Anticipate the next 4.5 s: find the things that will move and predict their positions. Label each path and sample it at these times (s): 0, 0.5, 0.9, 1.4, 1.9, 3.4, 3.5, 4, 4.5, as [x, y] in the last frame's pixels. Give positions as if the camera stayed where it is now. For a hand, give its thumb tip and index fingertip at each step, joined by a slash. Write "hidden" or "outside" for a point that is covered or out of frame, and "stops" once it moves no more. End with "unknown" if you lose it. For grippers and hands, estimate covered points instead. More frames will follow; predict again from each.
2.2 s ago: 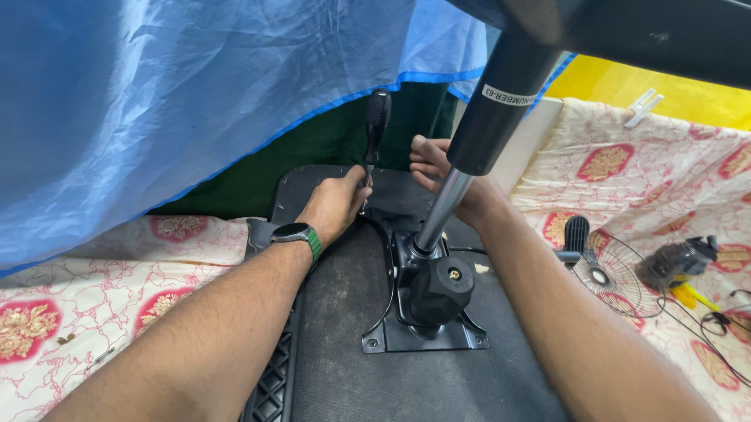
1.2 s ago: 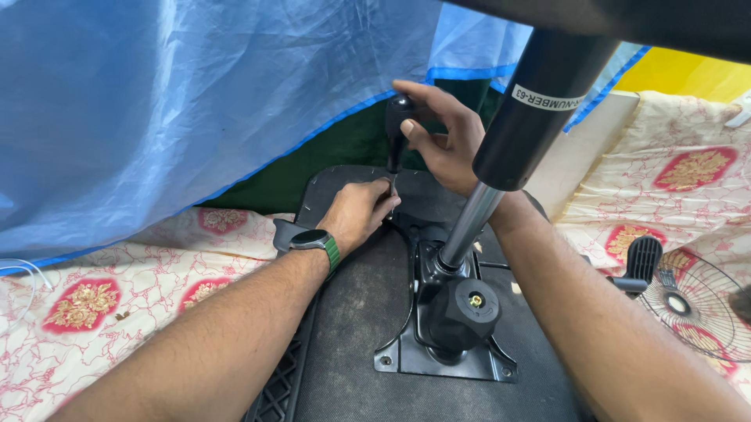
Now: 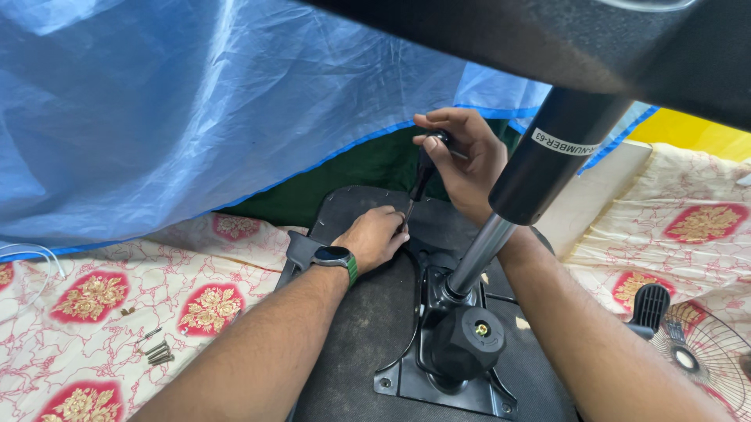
right hand: [430, 141]/[429, 122] [426, 147]/[427, 134] [421, 156]/[424, 133] [426, 156]/[427, 134] [419, 159]/[427, 135] [431, 157]/[439, 127] [428, 157]/[437, 128] [418, 158]/[434, 136] [427, 154]/[424, 123]

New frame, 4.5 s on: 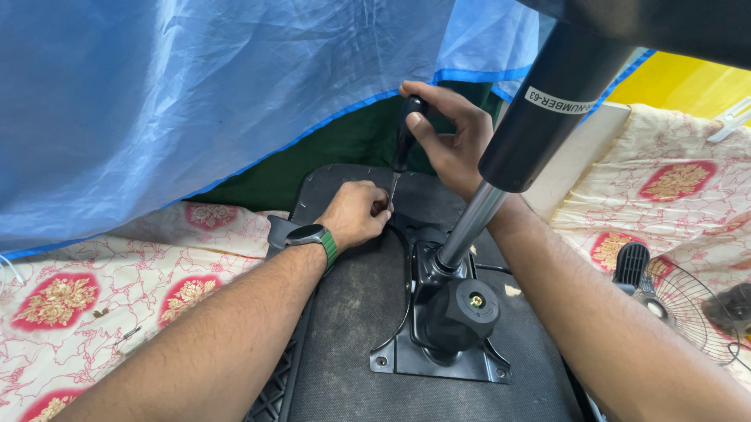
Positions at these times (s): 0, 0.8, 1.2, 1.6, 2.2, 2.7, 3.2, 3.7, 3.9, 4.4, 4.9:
black-handled screwdriver: [404, 148] [406, 152] [407, 151] [406, 149] [406, 149] [408, 150] [444, 156] [432, 197] stops
left hand: [386, 213]/[386, 209] [384, 212]/[386, 210] [384, 214]/[384, 211] [386, 213]/[384, 209] [391, 215]/[379, 209] [391, 214]/[378, 210] [384, 212]/[383, 208] [386, 214]/[373, 216] [382, 215]/[378, 215] [388, 216]/[374, 218] [387, 214]/[371, 218]
right hand: [410, 117]/[404, 83] [400, 121]/[404, 95] [411, 114]/[403, 89] [413, 113]/[411, 80] [422, 117]/[411, 89] [407, 126]/[415, 91] [466, 121]/[478, 107] [488, 185]/[489, 191] [484, 186]/[485, 195] [488, 186]/[480, 197] [485, 185]/[479, 196]

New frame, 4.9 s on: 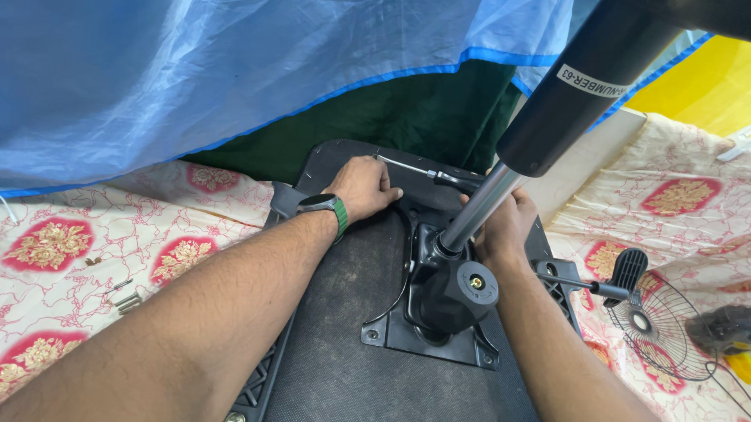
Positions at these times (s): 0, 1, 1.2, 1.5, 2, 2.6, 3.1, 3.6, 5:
black-handled screwdriver: [445, 178] [445, 178] [445, 178] [449, 184] [462, 187] [470, 187] [469, 187] [466, 186] [459, 161]
left hand: [396, 193]/[380, 196] [398, 191]/[388, 185] [392, 181]/[379, 164] [392, 178]/[389, 170] [403, 194]/[398, 190] [383, 180]/[395, 181] [388, 188]/[395, 187] stops
right hand: [498, 175]/[490, 185] [477, 169]/[477, 181] [489, 168]/[482, 181] [496, 168]/[482, 182] [495, 177]/[495, 180] [503, 178]/[498, 185] [504, 177]/[498, 182] [497, 178]/[496, 182] [481, 138]/[511, 117]

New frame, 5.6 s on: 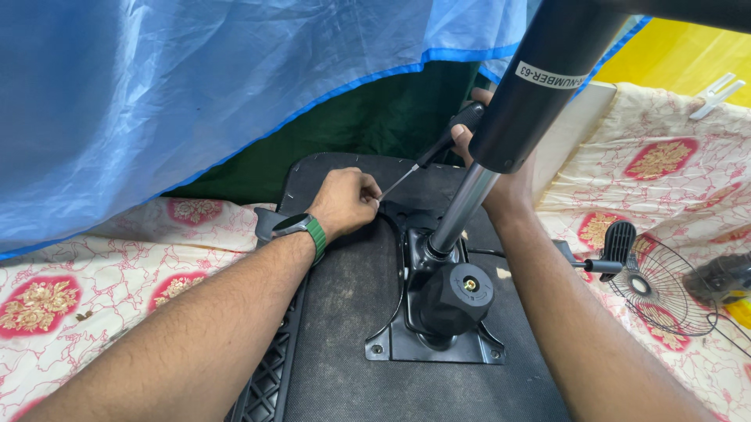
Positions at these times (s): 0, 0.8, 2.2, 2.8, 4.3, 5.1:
black-handled screwdriver: [437, 149] [433, 155] [423, 147] [419, 145] [416, 143] [419, 138]
right hand: [453, 129]/[475, 94] [444, 130]/[475, 99] [425, 123]/[437, 89] [424, 115]/[436, 82] [412, 119]/[423, 91] [435, 114]/[446, 75]

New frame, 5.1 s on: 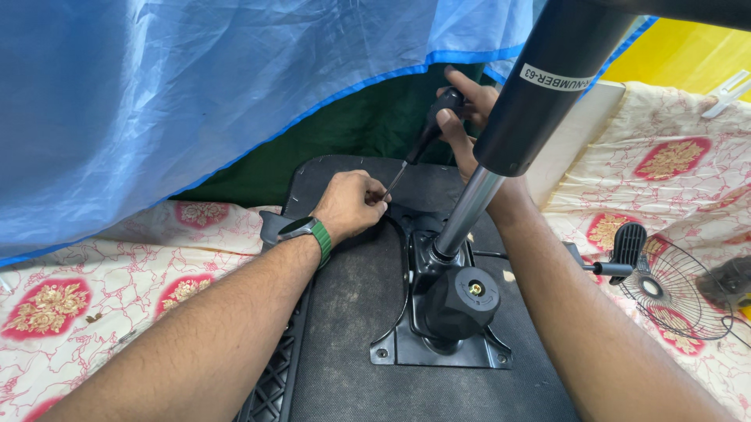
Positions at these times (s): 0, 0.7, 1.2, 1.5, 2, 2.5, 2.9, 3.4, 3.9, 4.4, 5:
black-handled screwdriver: [424, 141] [432, 149] [428, 156] [427, 148] [428, 149] [425, 146] [427, 143] [422, 143] [418, 136] [423, 140] [422, 143]
right hand: [439, 116]/[450, 76] [455, 121]/[471, 79] [425, 127]/[452, 111] [430, 124]/[457, 79] [426, 116]/[445, 89] [426, 126]/[443, 92] [444, 119]/[454, 81] [417, 129]/[439, 84] [424, 116]/[443, 73] [444, 107]/[447, 78] [438, 112]/[450, 82]

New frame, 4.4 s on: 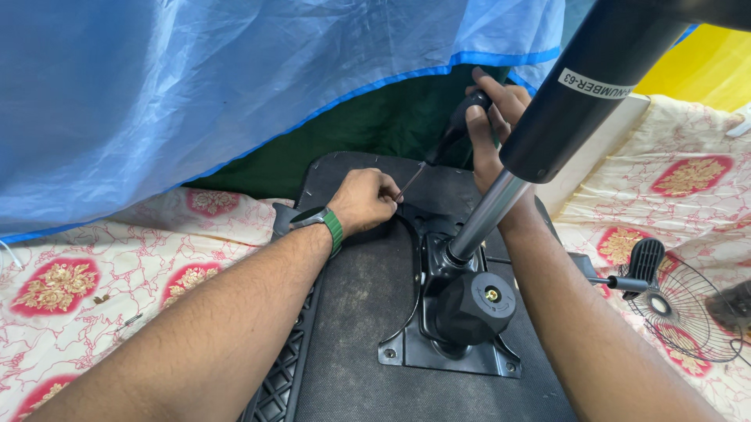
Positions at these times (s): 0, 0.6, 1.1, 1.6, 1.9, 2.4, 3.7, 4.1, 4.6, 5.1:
black-handled screwdriver: [446, 141] [444, 143] [448, 142] [453, 149] [456, 155] [460, 153] [456, 163] stops
left hand: [388, 201]/[398, 200] [388, 207]/[400, 203] [391, 205]/[400, 201] [386, 204]/[395, 202] [387, 203]/[393, 201] [391, 204]/[395, 200] [387, 202]/[393, 202] stops
right hand: [470, 108]/[475, 78] [464, 113]/[477, 83] [466, 120]/[479, 89] [453, 138]/[498, 95] [463, 144]/[473, 129] [445, 156]/[457, 140] [435, 165]/[443, 159] stops

